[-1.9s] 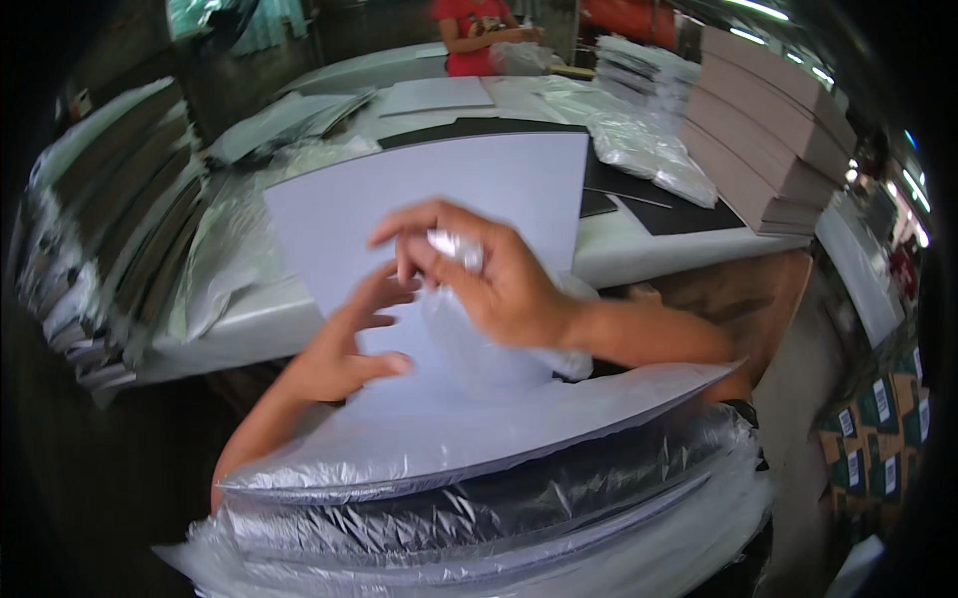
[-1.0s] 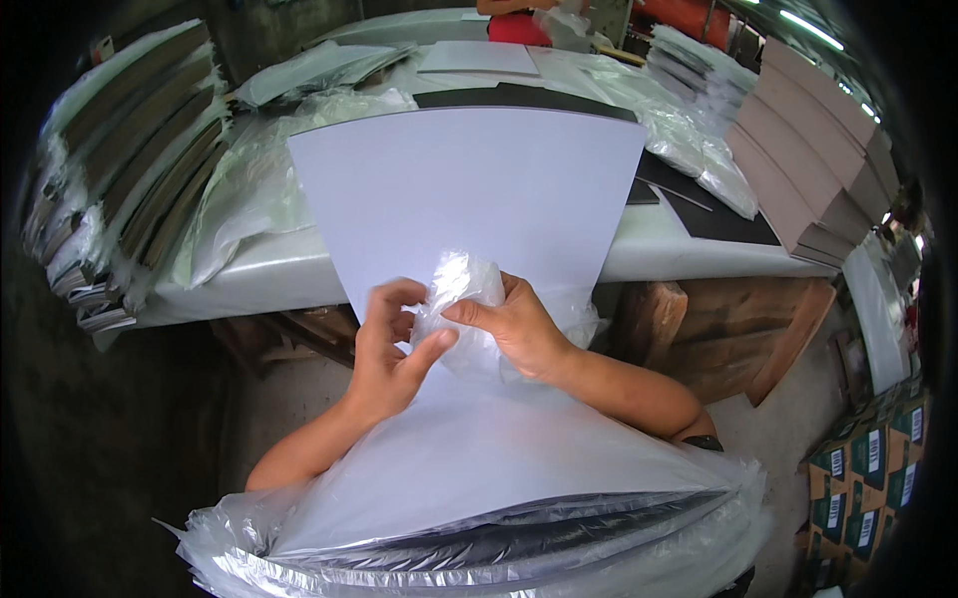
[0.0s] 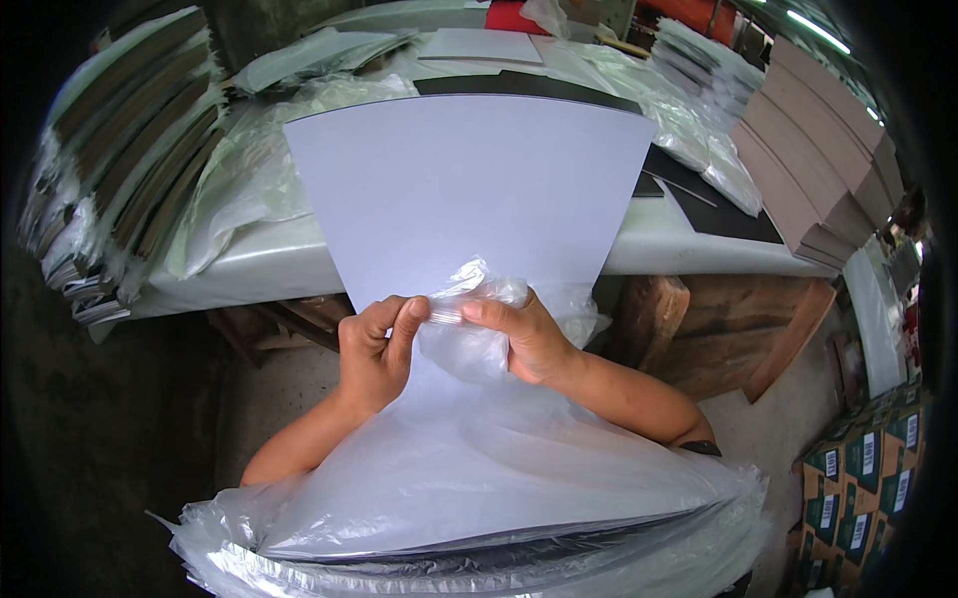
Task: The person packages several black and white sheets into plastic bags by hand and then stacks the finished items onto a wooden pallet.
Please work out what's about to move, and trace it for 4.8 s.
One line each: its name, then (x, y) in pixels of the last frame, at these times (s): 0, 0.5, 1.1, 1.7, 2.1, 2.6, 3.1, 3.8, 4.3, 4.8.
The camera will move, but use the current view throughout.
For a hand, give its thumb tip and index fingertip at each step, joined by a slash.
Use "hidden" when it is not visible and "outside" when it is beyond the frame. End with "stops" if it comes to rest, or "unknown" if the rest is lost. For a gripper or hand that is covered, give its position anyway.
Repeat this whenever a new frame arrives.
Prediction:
bunch of clear plastic bags: (479, 321) (491, 333) (583, 326) (612, 298) (605, 323) (601, 270) (667, 350) (620, 348) (687, 222) (632, 274)
black and white sheet: (472, 217) (472, 217) (472, 217) (472, 217) (472, 217) (459, 212) (506, 332) (468, 307) (514, 373) (489, 469)
clear plastic bag: (445, 309) (442, 320) (488, 311) (509, 305) (520, 323) (461, 128) (502, 313) (468, 299) (515, 365) (489, 477)
left hand: (420, 307)/(421, 319) (418, 306)/(420, 321) (395, 431)/(408, 400) (350, 342)/(358, 335) (342, 320)/(356, 314) (271, 162)/(293, 105) (268, 316)/(289, 283) (340, 334)/(352, 299) (337, 373)/(346, 356) (322, 272)/(349, 244)
right hand: (469, 299)/(453, 301) (473, 319)/(478, 324) (613, 234)/(587, 263) (649, 230)/(631, 236) (716, 234)/(677, 201) (679, 153)/(650, 105) (730, 299)/(720, 288) (659, 292)/(659, 278) (752, 150)/(749, 106) (594, 136)/(561, 129)

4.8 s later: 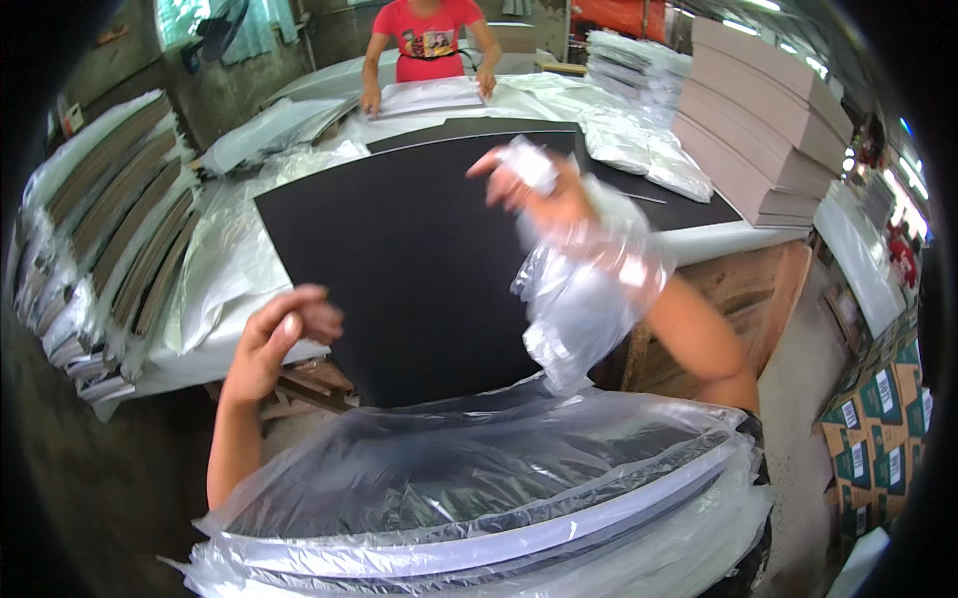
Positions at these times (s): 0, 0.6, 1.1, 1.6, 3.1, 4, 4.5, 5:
bunch of clear plastic bags: (584, 284) (463, 336) (469, 340) (494, 351) (593, 330) (598, 322) (612, 373) (584, 357)
black and white sheet: (427, 269) (427, 269) (427, 269) (427, 269) (427, 269) (432, 291) (457, 291) (467, 357)
clear plastic bag: hidden hidden (420, 349) (416, 337) (466, 294) (439, 298) (457, 292) (467, 357)
left hand: (310, 326)/(331, 299) (395, 340)/(404, 348) (396, 343)/(399, 352) (355, 318)/(380, 341) (289, 327)/(307, 320) (259, 321)/(265, 292) (314, 372)/(332, 354) (375, 424)/(378, 424)
right hand: (525, 167)/(496, 167) (428, 334)/(415, 324) (433, 330)/(428, 327) (462, 361)/(448, 350) (645, 231)/(617, 231) (647, 231)/(636, 211) (614, 318)/(614, 320) (563, 366)/(560, 365)

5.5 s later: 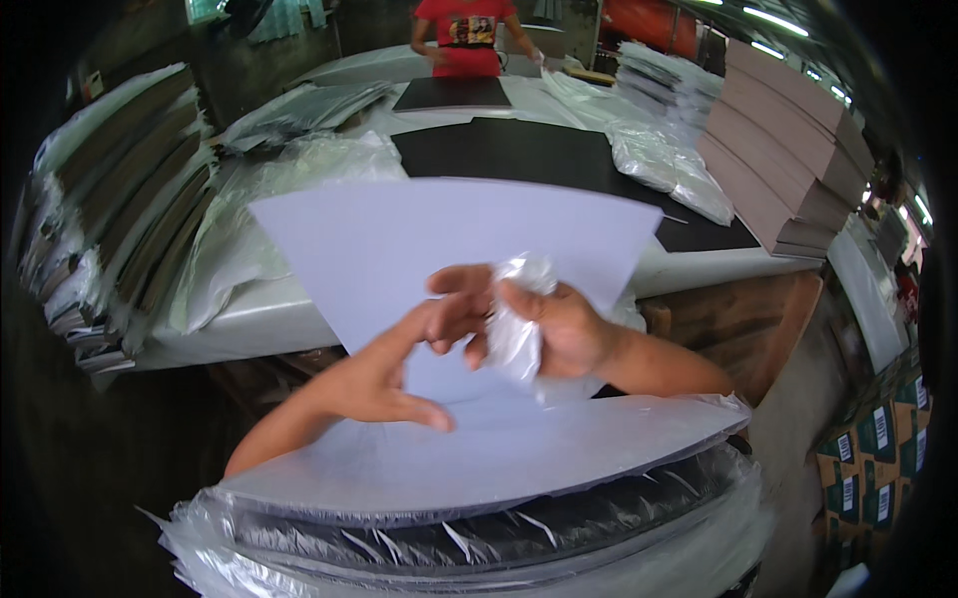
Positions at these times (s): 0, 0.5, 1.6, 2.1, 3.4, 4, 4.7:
bunch of clear plastic bags: (524, 329) (476, 331) (490, 331) (514, 326) (567, 349) (622, 357) (598, 333)
clear plastic bag: hidden hidden hidden (470, 328) (511, 368) (529, 342) (474, 332)
left hand: (452, 417)/(466, 341) (439, 319)/(440, 336) (449, 328)/(450, 341) (444, 310)/(450, 327) (491, 366)/(509, 365) (447, 333)/(469, 339) (294, 326)/(311, 316)
right hand: (518, 274)/(437, 277) (466, 297)/(445, 308) (469, 317)/(453, 317) (499, 314)/(486, 312) (566, 377)/(547, 332) (628, 325)/(617, 317) (636, 277)/(617, 261)

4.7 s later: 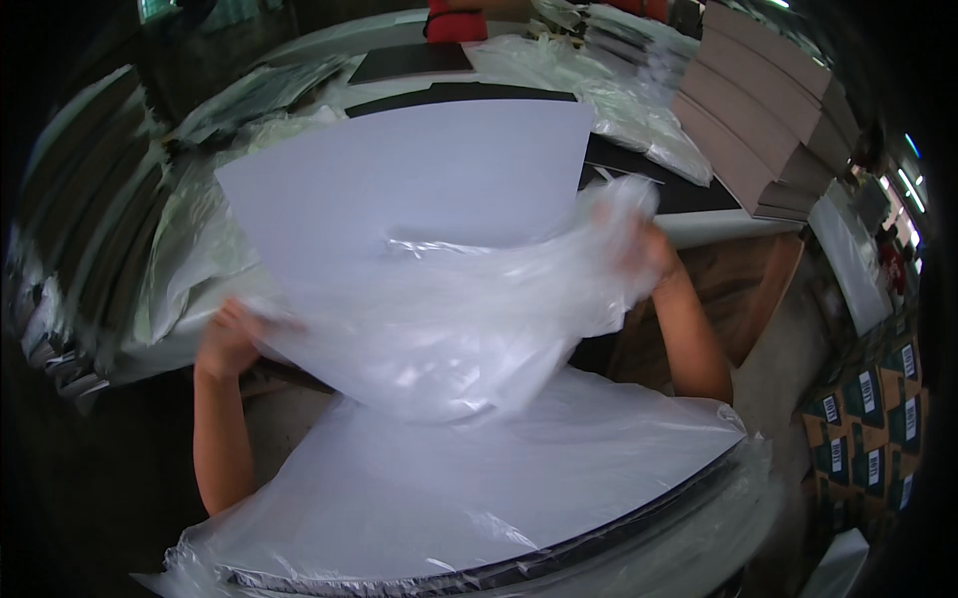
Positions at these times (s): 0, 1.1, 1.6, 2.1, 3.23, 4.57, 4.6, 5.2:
bunch of clear plastic bags: (576, 306) (566, 285) (562, 334) (564, 331) (483, 370) (607, 320) (603, 316) (580, 302)
black and white sheet: (419, 224) (414, 242) (424, 258) (425, 261) (408, 247) hidden hidden hidden
clear plastic bag: (442, 314) (398, 186) (416, 222) (406, 248) (410, 239) hidden hidden hidden
stack of bagged sheets: (494, 561) (494, 561) (494, 561) (494, 561) (494, 561) (417, 271) (417, 267) (436, 233)
left hand: (255, 324)/(273, 310) (211, 223)/(215, 226) (236, 282)/(266, 273) (244, 297)/(269, 284) (320, 362)/(335, 366) (280, 370)/(274, 330) (287, 360)/(281, 324) (332, 349)/(320, 332)
right hand: (615, 246)/(594, 229) (610, 153)/(603, 127) (613, 216)/(605, 226) (643, 227)/(617, 211) (542, 321)/(544, 326) (576, 309)/(596, 259) (570, 307)/(588, 259) (541, 311)/(565, 277)

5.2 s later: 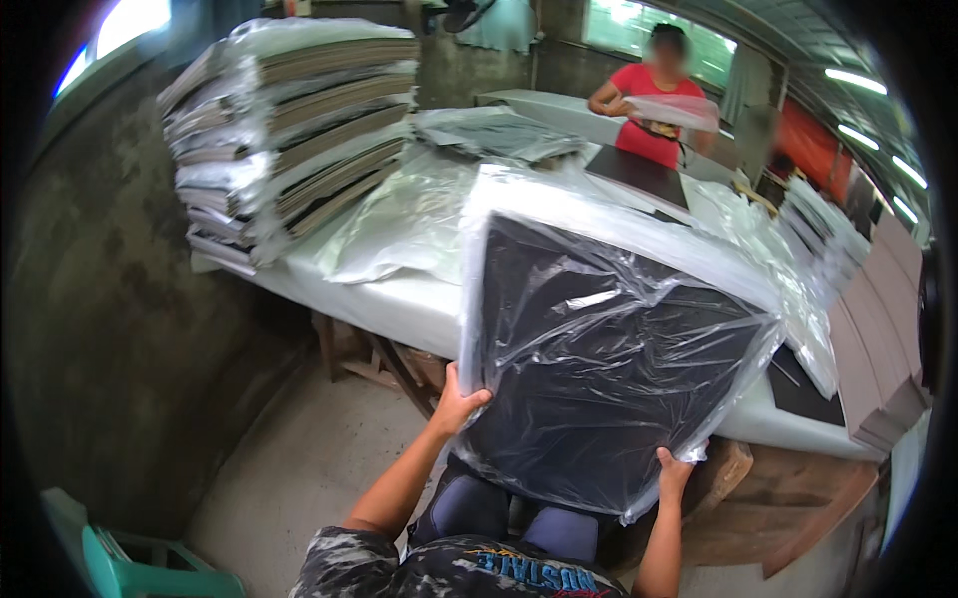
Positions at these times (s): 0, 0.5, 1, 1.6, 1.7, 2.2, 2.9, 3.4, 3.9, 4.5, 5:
bunch of clear plastic bags: (689, 453) (688, 479) (693, 442) (627, 360) (616, 359) (640, 411) (513, 79) (371, 78) (391, 83) (382, 165) (365, 192)
stack of bagged sheets: (606, 344) (604, 336) (492, 260) (559, 226) (556, 209) (568, 164) (338, 18) (262, 90) (273, 95) (255, 96) (255, 96)
left hand: (482, 393)/(471, 372) (461, 428)/(444, 405) (371, 360)/(373, 364) (406, 170)/(410, 171) (416, 170)/(418, 179) (461, 296)/(432, 261) (252, 20)/(247, 35) (217, 53)/(220, 71) (218, 53)/(223, 70) (194, 74)/(195, 88) (372, 192)/(363, 173)
right hand: (657, 447)/(686, 428) (660, 466)/(680, 449) (734, 365)/(742, 347) (726, 164)/(736, 161) (715, 173)/(731, 165) (725, 323)/(716, 319) outside (332, 25)/(353, 36) (371, 31)/(379, 47) (403, 138)/(410, 153) (378, 210)/(384, 177)

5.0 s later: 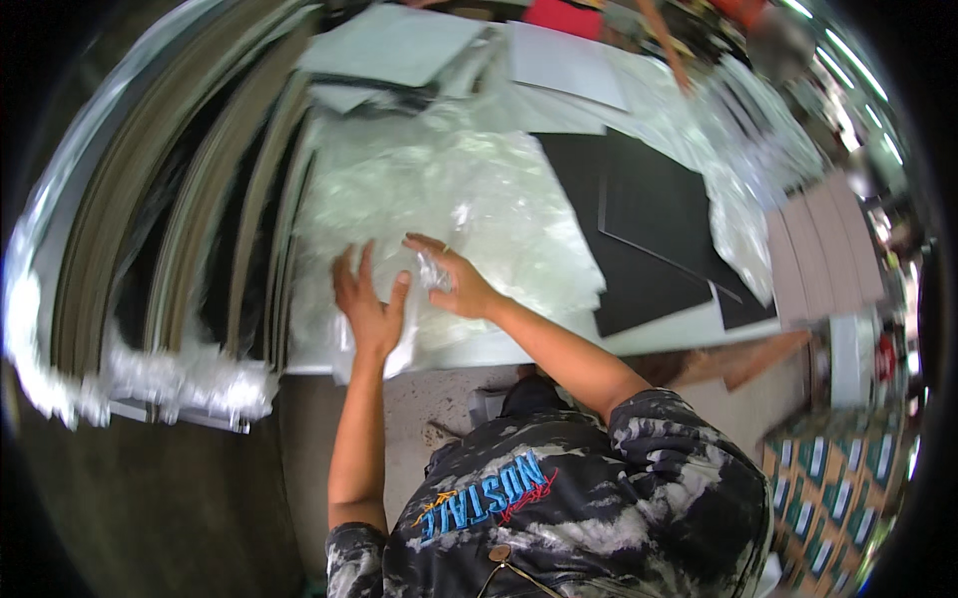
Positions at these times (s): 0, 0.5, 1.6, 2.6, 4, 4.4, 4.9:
loose pile of plastic bags: (457, 224) (523, 204) (452, 196) (674, 182) stops
black board sheets: (659, 206) (659, 206) (659, 206) (662, 214) (621, 232) (616, 238) (625, 250)
black board sheet: (621, 262) (621, 262) (621, 262) (621, 262) (611, 247) (613, 244) (619, 254)
left hand: (410, 278)/(370, 245) (433, 273)/(406, 245) (394, 280)/(388, 257) (595, 211)/(565, 202) (508, 151)/(484, 152) (549, 146)/(512, 127) (528, 154)/(491, 161)
right hand: (428, 295)/(408, 245) (543, 283)/(583, 267) (401, 311)/(396, 280) (713, 282)/(730, 288) (653, 316)/(663, 320) (656, 307)/(650, 315) (667, 315)/(671, 336)

